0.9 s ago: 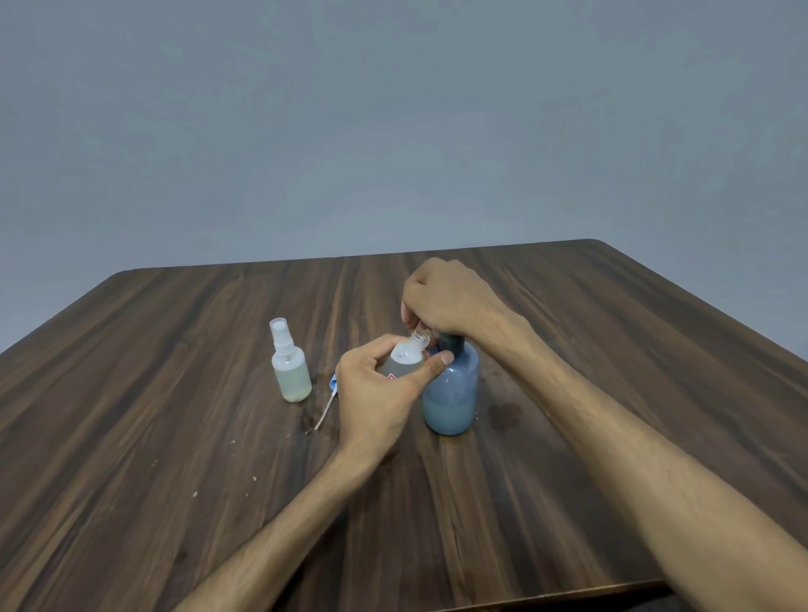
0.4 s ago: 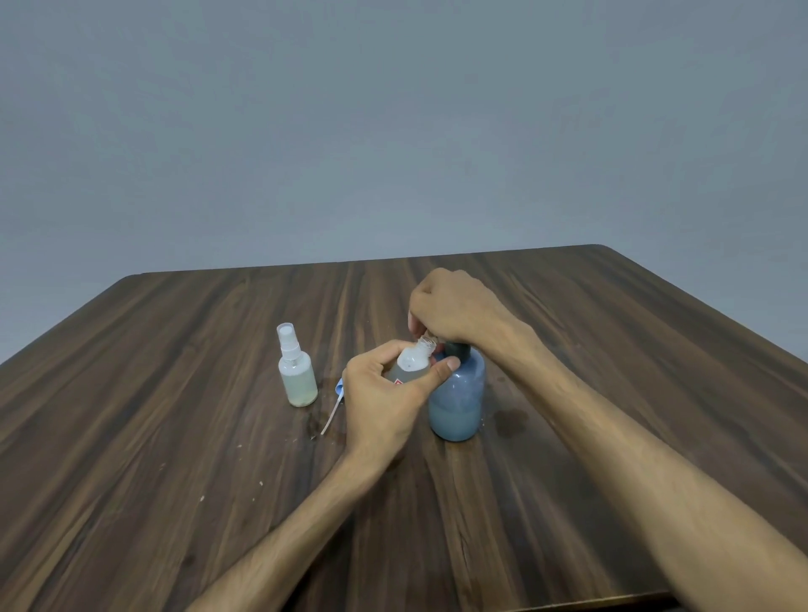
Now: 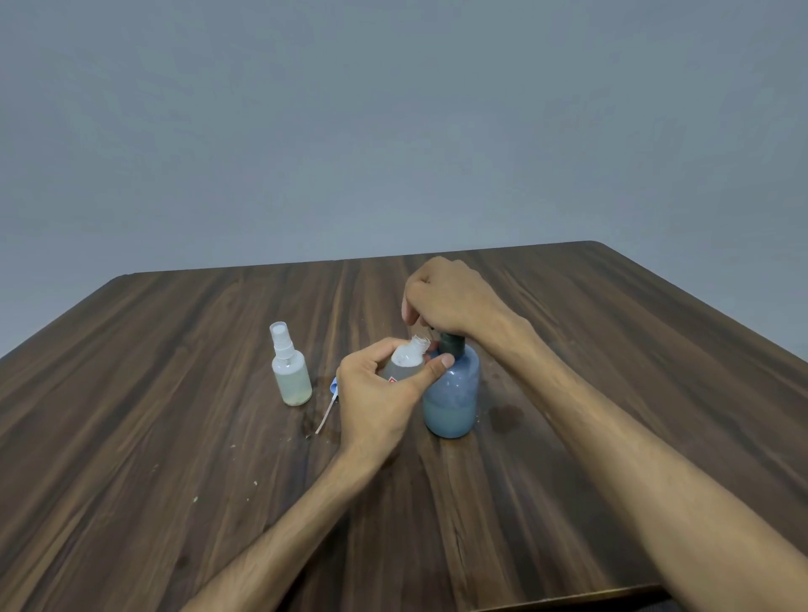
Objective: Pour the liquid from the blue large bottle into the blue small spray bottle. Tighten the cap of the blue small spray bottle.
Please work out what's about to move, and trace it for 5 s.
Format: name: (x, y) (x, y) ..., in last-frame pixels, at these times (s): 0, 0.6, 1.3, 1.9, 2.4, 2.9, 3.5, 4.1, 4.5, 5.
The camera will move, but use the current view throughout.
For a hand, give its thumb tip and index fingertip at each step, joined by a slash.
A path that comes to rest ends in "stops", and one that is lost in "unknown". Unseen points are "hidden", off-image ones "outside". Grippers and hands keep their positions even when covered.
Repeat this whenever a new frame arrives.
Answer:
large blue pump bottle: (451, 385) (450, 384) (449, 379) (443, 348) stops
small clear bottle with label: (401, 370) (401, 370) (374, 356) (338, 344) (306, 390) (315, 404) (361, 421) (368, 428) stops
blue spray cap with tube: (335, 387) (335, 387) hidden hidden (340, 374) (360, 340) (370, 326) (356, 388) (359, 387) (357, 396)
left hand: (443, 358)/(430, 348) (443, 358)/(432, 348) (408, 326)/(399, 355) (344, 327)/(360, 328) (329, 381)/(314, 360) (332, 398)/(321, 372) (380, 419)/(367, 390) (378, 434)/(367, 418) (380, 434)/(372, 402) (377, 436)/(371, 415)
right hand: (418, 297)/(407, 323) (427, 272)/(409, 297) (423, 410)/(448, 357) (456, 350)/(462, 320) (322, 371)/(353, 362) (355, 343)/(356, 334) (367, 330)/(366, 319) (354, 397)/(355, 397) (331, 401)/(359, 372) (360, 406)/(381, 394)

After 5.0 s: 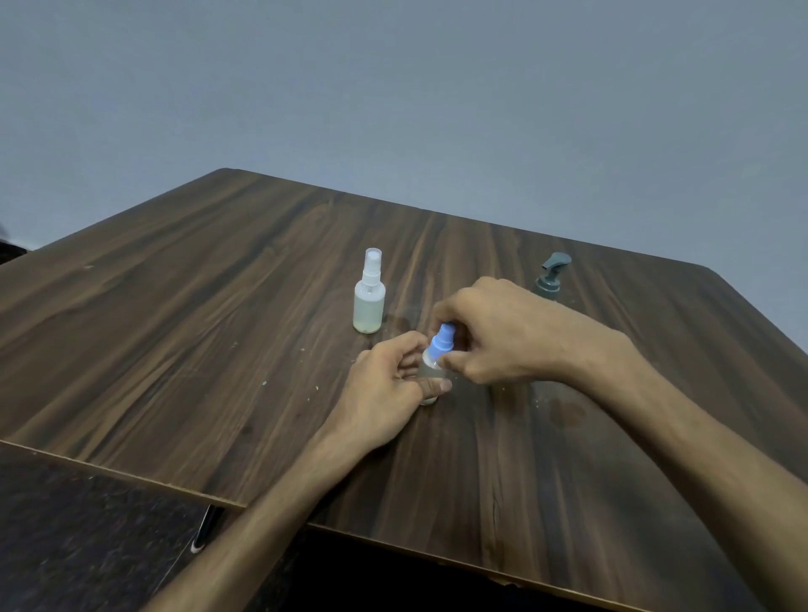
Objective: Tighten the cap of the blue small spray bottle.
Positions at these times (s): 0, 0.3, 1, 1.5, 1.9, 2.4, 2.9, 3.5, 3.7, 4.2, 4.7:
small clear bottle with label: (432, 376) (432, 375) (431, 375) (455, 346) (474, 334) stops
blue spray cap with tube: (443, 341) (444, 336) (442, 335) (463, 309) (483, 301) stops
small spray bottle with white cap: (369, 297) (369, 297) (369, 297) (369, 297) (369, 297) (369, 297) (434, 316) (452, 318) (451, 319) (454, 317) (466, 317)
left hand: (439, 385)/(440, 364) (439, 386)/(442, 364) (438, 382)/(440, 365) (472, 353)/(463, 334) (483, 342)/(477, 320) (360, 314)/(331, 263) (440, 336)/(441, 313) (458, 336)/(463, 311) (458, 338)/(465, 312) (472, 346)/(463, 290) (491, 333)/(476, 260)
right hand: (437, 351)/(460, 347) (424, 339)/(462, 340) (424, 332)/(470, 354) (524, 327)/(563, 316) (491, 337)/(531, 306) (505, 348)/(533, 315) (506, 347)/(533, 305) (505, 345)/(531, 300) (506, 344)/(531, 300) (500, 343)/(536, 288) (512, 309)/(533, 245)

